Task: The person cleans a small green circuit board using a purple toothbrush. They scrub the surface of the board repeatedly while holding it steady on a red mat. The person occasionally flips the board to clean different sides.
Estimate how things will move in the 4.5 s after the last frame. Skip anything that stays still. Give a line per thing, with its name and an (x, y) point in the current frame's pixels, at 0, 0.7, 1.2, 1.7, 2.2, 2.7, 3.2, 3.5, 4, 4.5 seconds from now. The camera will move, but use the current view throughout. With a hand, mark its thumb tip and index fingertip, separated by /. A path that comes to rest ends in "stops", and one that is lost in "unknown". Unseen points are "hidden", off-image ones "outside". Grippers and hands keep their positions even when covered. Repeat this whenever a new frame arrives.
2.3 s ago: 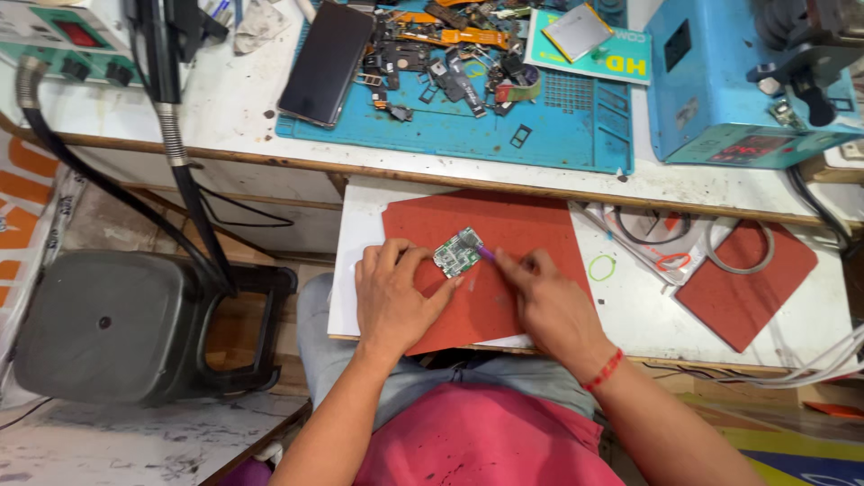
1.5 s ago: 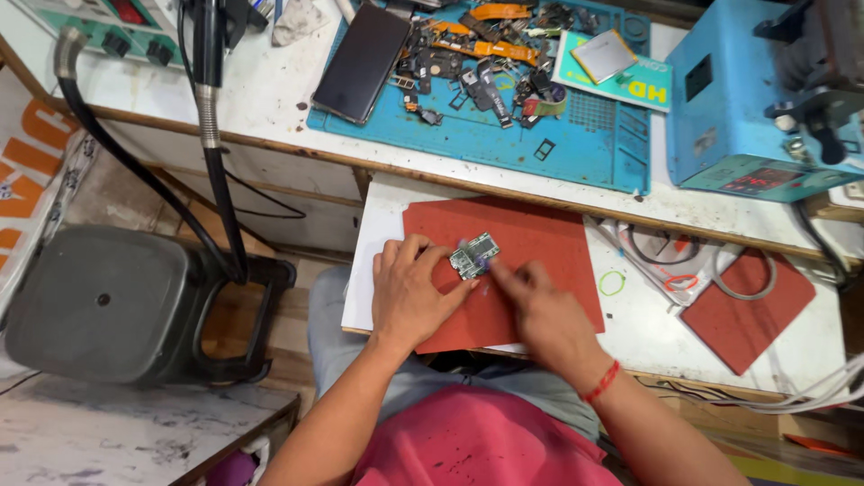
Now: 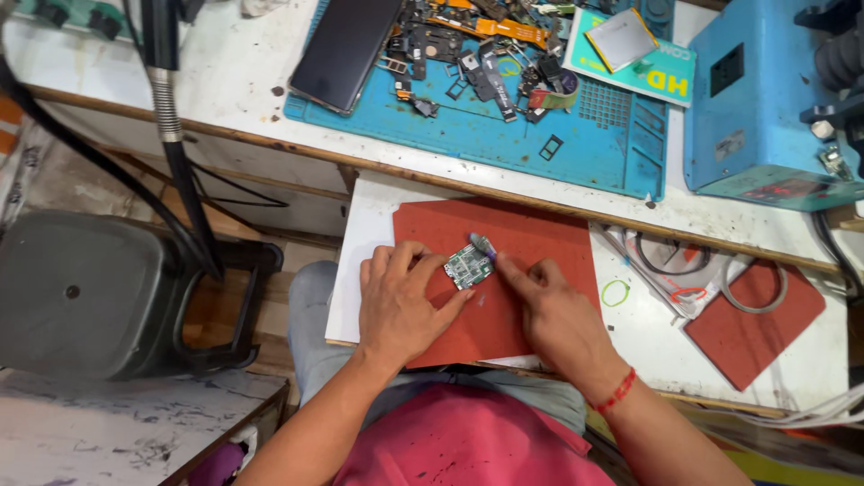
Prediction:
purple toothbrush: (495, 257) (492, 270) (497, 275) (480, 290) (481, 283) (497, 258) (500, 253) (503, 254) (498, 256) (487, 266)
right hand: (531, 298)/(502, 254) (531, 311)/(495, 263) (532, 317)/(503, 272) (522, 326)/(482, 287) (531, 316)/(486, 275) (541, 281)/(500, 252) (534, 285)/(506, 250) (542, 297)/(512, 250) (536, 300)/(504, 251) (526, 303)/(488, 259)

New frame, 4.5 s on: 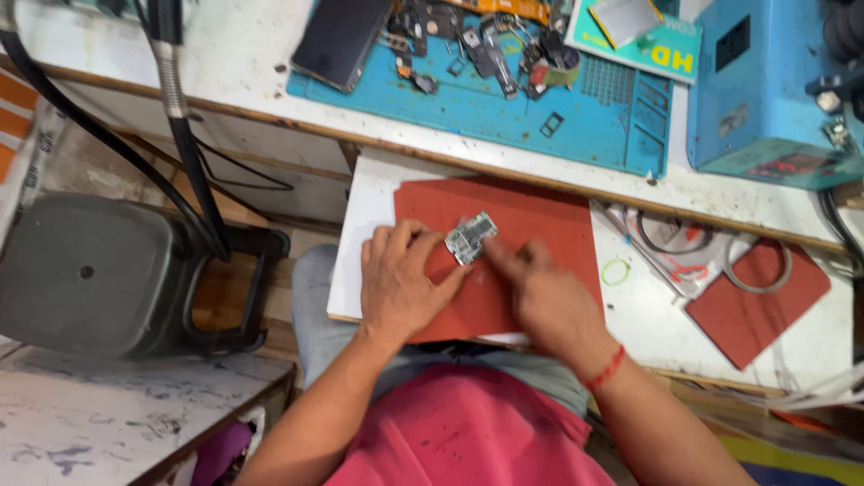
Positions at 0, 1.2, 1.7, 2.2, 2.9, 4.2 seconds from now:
purple toothbrush: (486, 244) (496, 235) (478, 243) (505, 239) (509, 229) (477, 259)
left hand: (465, 272)/(444, 238) (471, 270)/(449, 238) (466, 275)/(447, 231) (469, 277)/(450, 244) (474, 272)/(455, 238) (472, 264)/(449, 213)
right hand: (524, 281)/(487, 238) (529, 279)/(500, 235) (510, 285)/(488, 245) (535, 280)/(511, 240) (538, 271)/(517, 226) (528, 293)/(481, 253)

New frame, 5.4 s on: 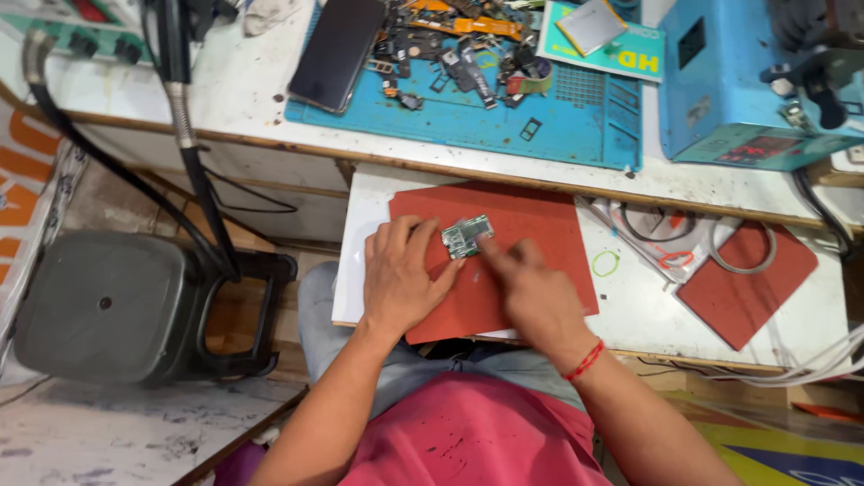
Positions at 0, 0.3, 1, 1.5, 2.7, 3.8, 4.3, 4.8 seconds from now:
small green circuit board: (467, 236) (468, 236) (463, 236) (463, 237) (467, 226) (471, 230) (470, 238) (483, 246)
purple toothbrush: (481, 242) (464, 257) (487, 229) (488, 222) (483, 244) (458, 261) (460, 241) (459, 266)
left hand: (458, 263)/(437, 225) (456, 266)/(440, 229) (455, 266)/(436, 236) (456, 265)/(437, 235) (466, 274)/(450, 244) (445, 308)/(449, 266) (447, 288)/(447, 250) (451, 305)/(453, 271)
right hand: (515, 279)/(486, 238) (498, 287)/(464, 254) (514, 268)/(491, 224) (520, 263)/(496, 222) (495, 279)/(489, 242) (486, 242)/(482, 202) (491, 256)/(487, 227) (505, 258)/(492, 221)

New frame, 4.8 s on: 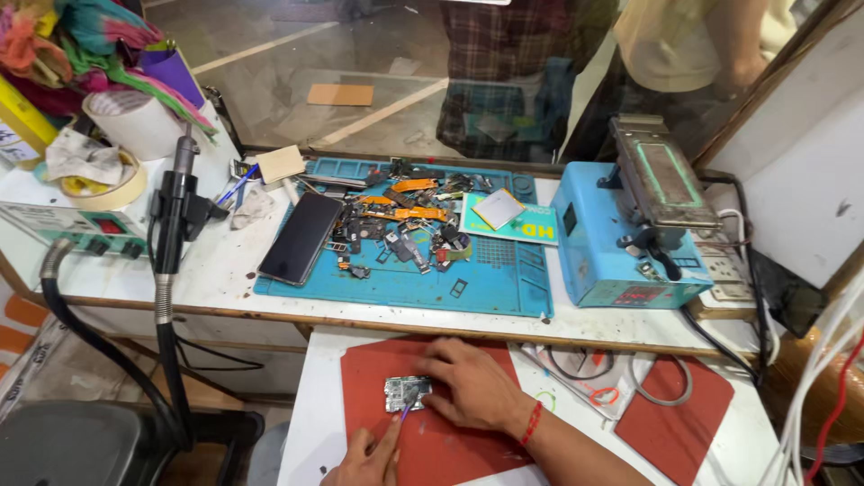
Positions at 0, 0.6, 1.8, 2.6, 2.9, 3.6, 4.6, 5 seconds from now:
small green circuit board: (408, 393) (395, 395) (394, 380) (397, 383) (390, 383) (388, 377) stops
purple toothbrush: (402, 414) (386, 433) (376, 398) (377, 409) (367, 393) (374, 414) (361, 383) (370, 395)
left hand: (393, 459)/(396, 420) (376, 472)/(377, 437) (366, 440)/(364, 404) (357, 452)/(363, 416) (349, 446)/(351, 400) (349, 470)/(357, 417) (347, 428)/(347, 391) (349, 443)/(355, 398)
right hand: (429, 404)/(417, 368) (421, 413)/(406, 376) (418, 387)/(417, 368) (411, 400)/(403, 368) (406, 398)/(398, 365) (405, 395)/(398, 360) (404, 391)/(403, 358) (412, 392)/(403, 358)

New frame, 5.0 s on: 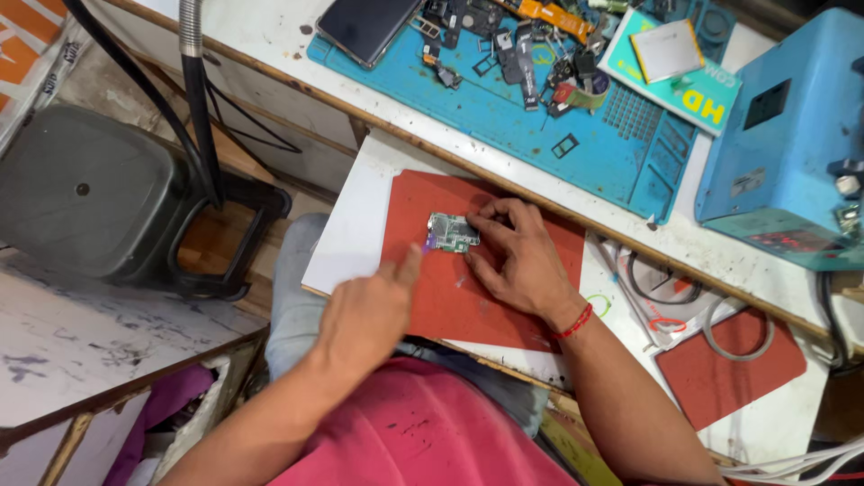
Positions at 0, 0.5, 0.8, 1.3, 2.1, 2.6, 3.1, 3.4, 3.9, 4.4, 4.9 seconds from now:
purple toothbrush: (425, 248) (424, 241) (442, 240) (436, 261) (429, 253) (417, 241) (407, 232) (435, 267) (432, 271) (437, 275) (420, 271)
left hand: (393, 289)/(408, 246) (395, 283)/(410, 240) (413, 283)/(428, 239) (410, 294)/(420, 255) (410, 283)/(414, 252) (405, 266)/(406, 238) (386, 285)/(392, 246) (403, 308)/(417, 267) (390, 301)/(408, 259) (392, 303)/(411, 259) (383, 307)/(401, 263)
right hand: (473, 259)/(473, 220) (475, 244)/(476, 218) (474, 245)/(475, 218) (475, 241)/(475, 216) (476, 246)/(477, 219) stops

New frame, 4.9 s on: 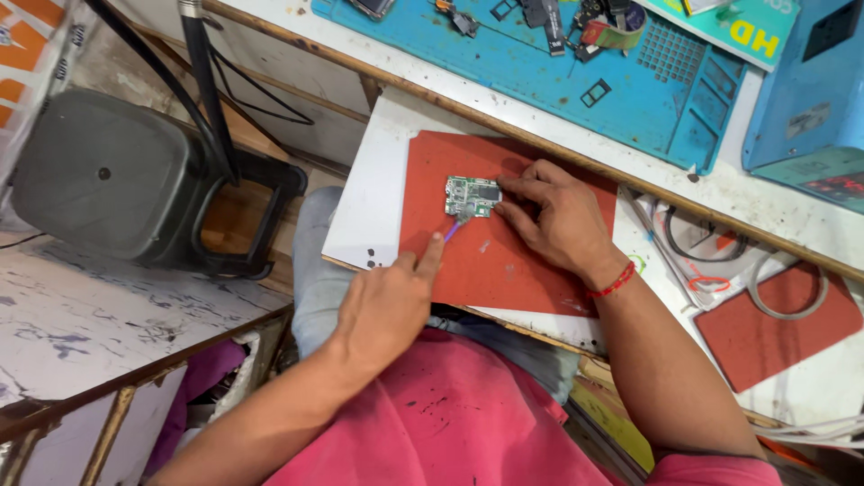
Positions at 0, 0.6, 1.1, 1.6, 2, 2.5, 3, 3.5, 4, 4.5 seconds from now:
purple toothbrush: (448, 235) (445, 201) (439, 212) (440, 211) (448, 220) (448, 213) (459, 225) (459, 223) (455, 217) (471, 204)
left hand: (413, 273)/(429, 228) (418, 250)/(428, 210) (413, 264)/(430, 219) (424, 263)/(433, 219) (431, 252)/(432, 215) (441, 245)/(435, 214) (441, 261)/(439, 223) (436, 257)/(436, 219) (445, 255)/(441, 217) (447, 258)/(448, 209)

